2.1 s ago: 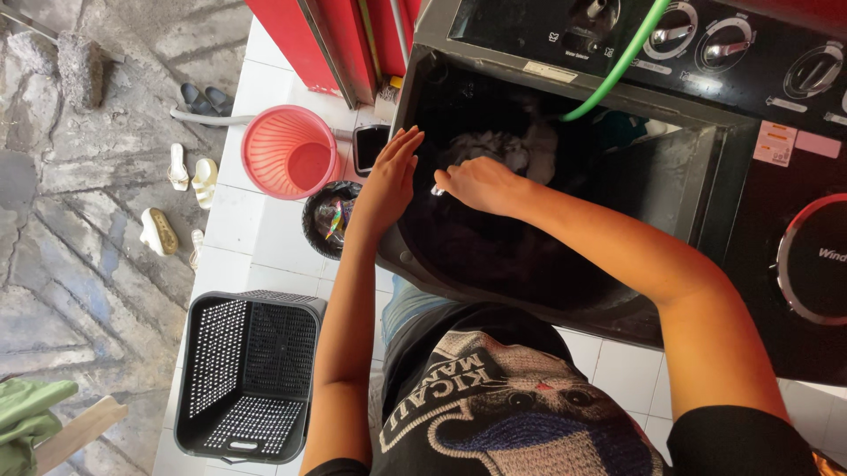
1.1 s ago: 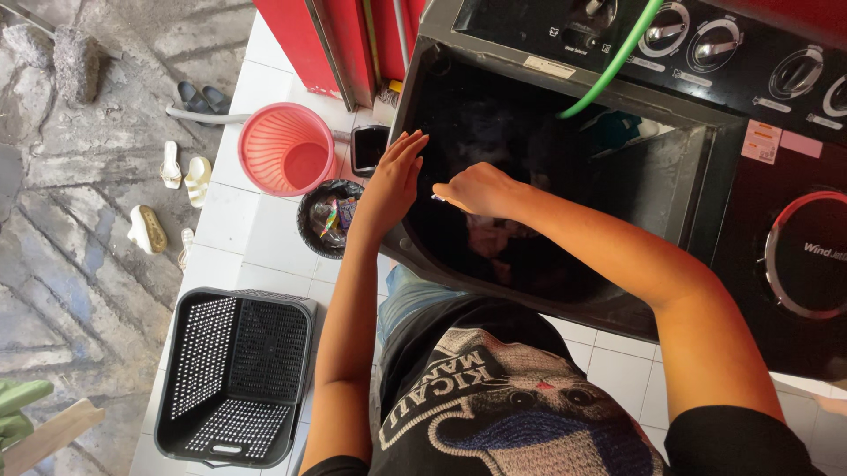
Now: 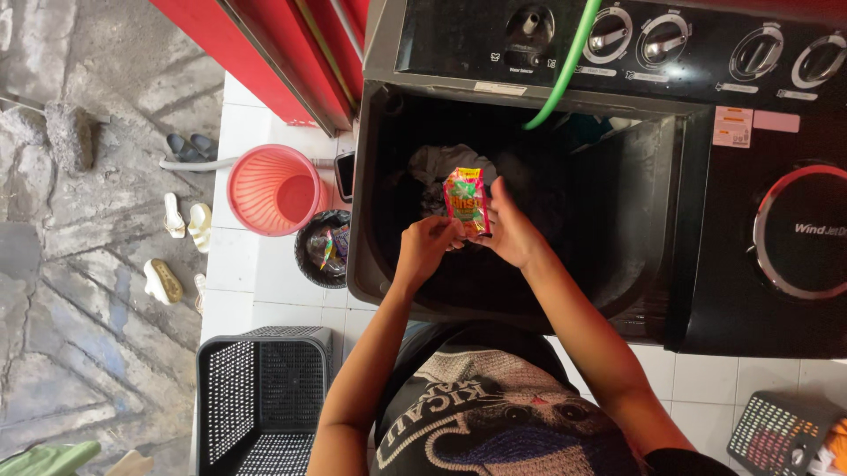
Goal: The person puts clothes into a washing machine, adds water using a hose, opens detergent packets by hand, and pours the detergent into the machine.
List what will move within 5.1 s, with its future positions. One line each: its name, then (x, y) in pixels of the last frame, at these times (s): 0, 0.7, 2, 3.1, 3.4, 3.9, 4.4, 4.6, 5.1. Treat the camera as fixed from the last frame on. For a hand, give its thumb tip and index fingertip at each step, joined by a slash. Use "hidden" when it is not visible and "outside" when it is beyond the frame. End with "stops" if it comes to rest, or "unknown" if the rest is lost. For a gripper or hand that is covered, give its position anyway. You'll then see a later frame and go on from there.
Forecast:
colorful detergent packet: (466, 202) (479, 205) (481, 228) (477, 251) (458, 237) (439, 236) (438, 236) (441, 239) (444, 242)
left hand: (454, 225)/(455, 223) (453, 226)/(457, 222) (455, 243)/(455, 247) (472, 230)/(472, 233) (450, 215)/(447, 228) (430, 207)/(426, 227) (429, 209)/(424, 234) (430, 216)/(424, 238) (432, 219)/(426, 238)
right hand: (507, 188)/(469, 205) (473, 226)/(467, 229) (483, 226)/(483, 227) (482, 232)/(476, 232) (460, 218)/(456, 223) (438, 206)/(446, 223) (431, 206)/(435, 224) (430, 209)/(438, 228) (440, 214)/(447, 231)

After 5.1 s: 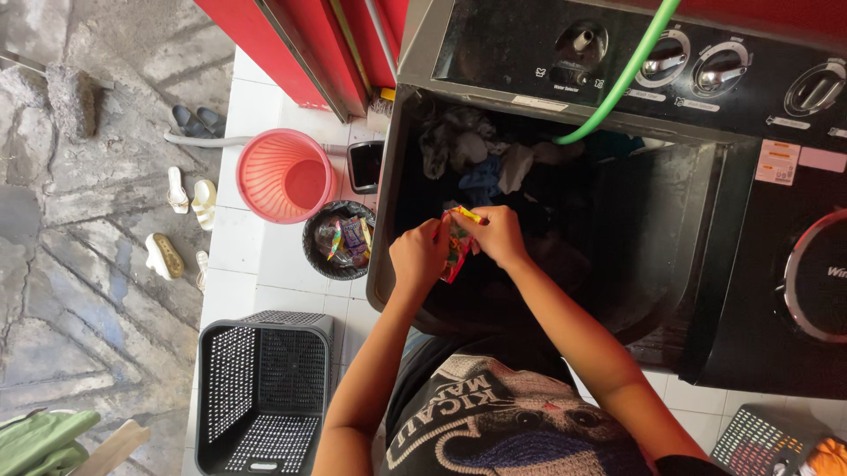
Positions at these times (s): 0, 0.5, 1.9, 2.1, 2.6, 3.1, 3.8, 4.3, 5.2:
colorful detergent packet: (457, 242) (466, 232) (543, 151) (533, 155) (534, 157) (530, 182) (523, 190) (525, 187) (518, 183)
left hand: (447, 218)/(439, 236) (459, 206)/(449, 215) (535, 142)/(534, 131) (519, 159)/(527, 136) (523, 161)/(559, 131) (513, 164)/(550, 142) (517, 166)/(550, 151) (516, 164)/(547, 150) (506, 168)/(544, 158)
right hand: (455, 213)/(461, 230) (475, 221)/(470, 216) (546, 150)/(545, 145) (541, 150)/(543, 146) (534, 153)/(535, 145) (521, 164)/(527, 159) (522, 164)/(520, 155) (519, 157)/(516, 160) (526, 162)/(520, 159)

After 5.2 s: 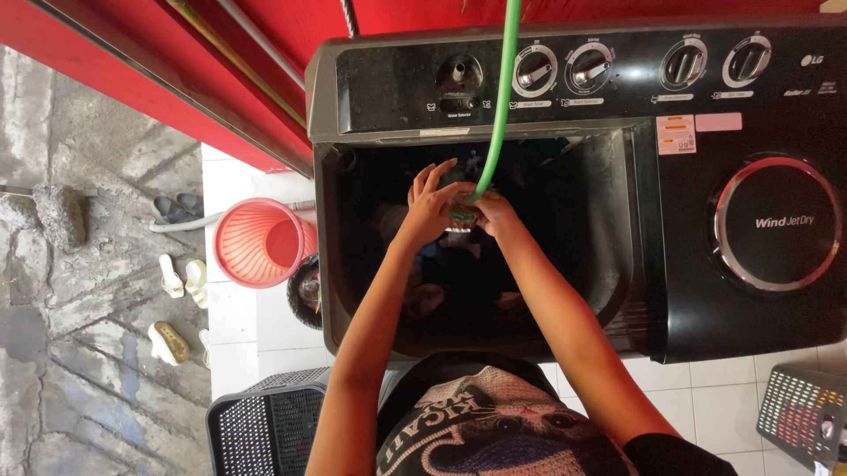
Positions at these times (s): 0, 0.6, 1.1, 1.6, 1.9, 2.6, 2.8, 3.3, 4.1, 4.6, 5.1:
colorful detergent packet: (462, 214) (461, 231) (465, 225) (463, 215) (460, 218) (463, 219) (458, 215) (464, 225) (478, 231) (495, 238) (467, 236)
green water hose: (504, 99) (504, 99) (504, 99) (504, 99) (504, 99) (504, 99) (504, 99) (504, 99) (505, 110) (502, 117) (503, 116)
left hand: (440, 207)/(470, 192) (444, 211)/(472, 192) (447, 208)/(476, 192) (447, 210)/(476, 192) (447, 211)/(475, 192) (446, 210)/(474, 193) (447, 212)/(475, 195) (445, 212)/(474, 192) (457, 208)/(478, 184) (469, 210)/(477, 197) (477, 202)/(502, 188)
right hand: (470, 190)/(464, 188) (466, 202)/(457, 195) (462, 200)/(458, 199) (461, 198)/(464, 193) (452, 195)/(452, 192) (459, 187)/(457, 186) (448, 198)/(447, 194) (457, 207)/(465, 194) (469, 206)/(473, 199) (478, 206)/(480, 201) (469, 201)/(469, 192)

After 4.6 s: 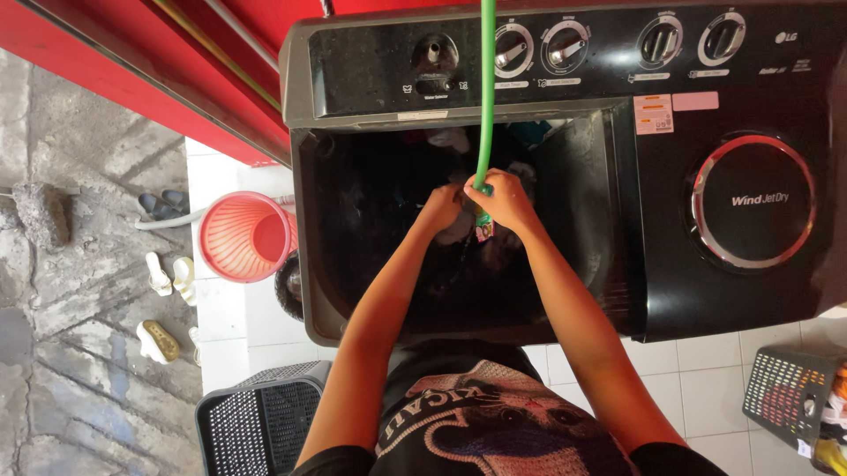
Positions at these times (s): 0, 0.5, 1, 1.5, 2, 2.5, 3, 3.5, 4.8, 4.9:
colorful detergent packet: (484, 222) (458, 223) (459, 215) (457, 218) (452, 221) (456, 222) (485, 202) (466, 243) (313, 317) (312, 314)
green water hose: (487, 97) (490, 100) (471, 99) (483, 97) (482, 97) (478, 98) (458, 167) stops
left hand: (459, 197)/(468, 184) (465, 186)/(490, 171) (443, 193)/(461, 168) (450, 194)/(459, 164) (455, 192)/(471, 179) (443, 191)/(463, 169) (435, 211)/(442, 187) (419, 272)/(410, 251) (279, 396)/(269, 381) (275, 394)/(259, 378)
right hand: (466, 190)/(469, 186) (459, 188)/(459, 179) (446, 189)/(453, 185) (453, 197)/(451, 194) (455, 200)/(448, 180) (450, 204)/(449, 188) (488, 204)/(483, 191) (463, 245)/(456, 234) (300, 333)/(301, 320) (297, 333)/(300, 313)

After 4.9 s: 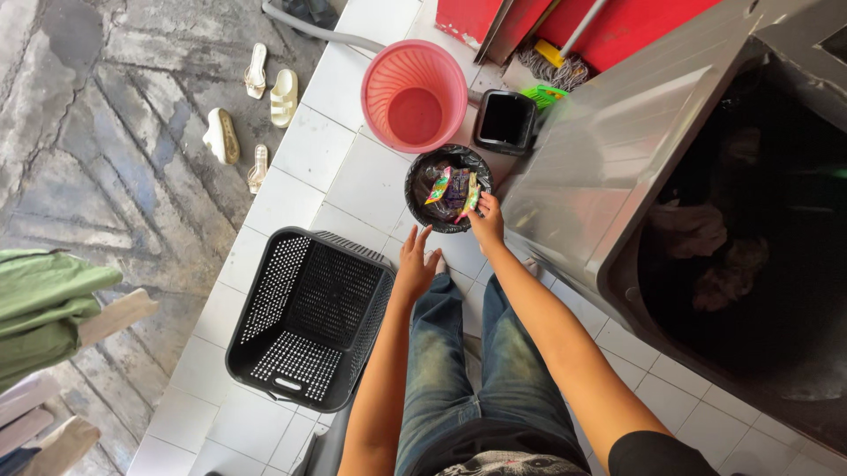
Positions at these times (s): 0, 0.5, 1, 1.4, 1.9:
white garment: (686, 230) (686, 230) (686, 230) (663, 225) (737, 246)
left hand: (438, 253)/(429, 228) (471, 223)/(477, 197) (679, 242)/(713, 221) (692, 243)/(702, 213) (713, 227)/(715, 198)
right hand: (469, 207)/(480, 190) (475, 218)/(475, 207) (693, 256)/(684, 236) (637, 228)/(634, 217) (816, 270)/(822, 270)

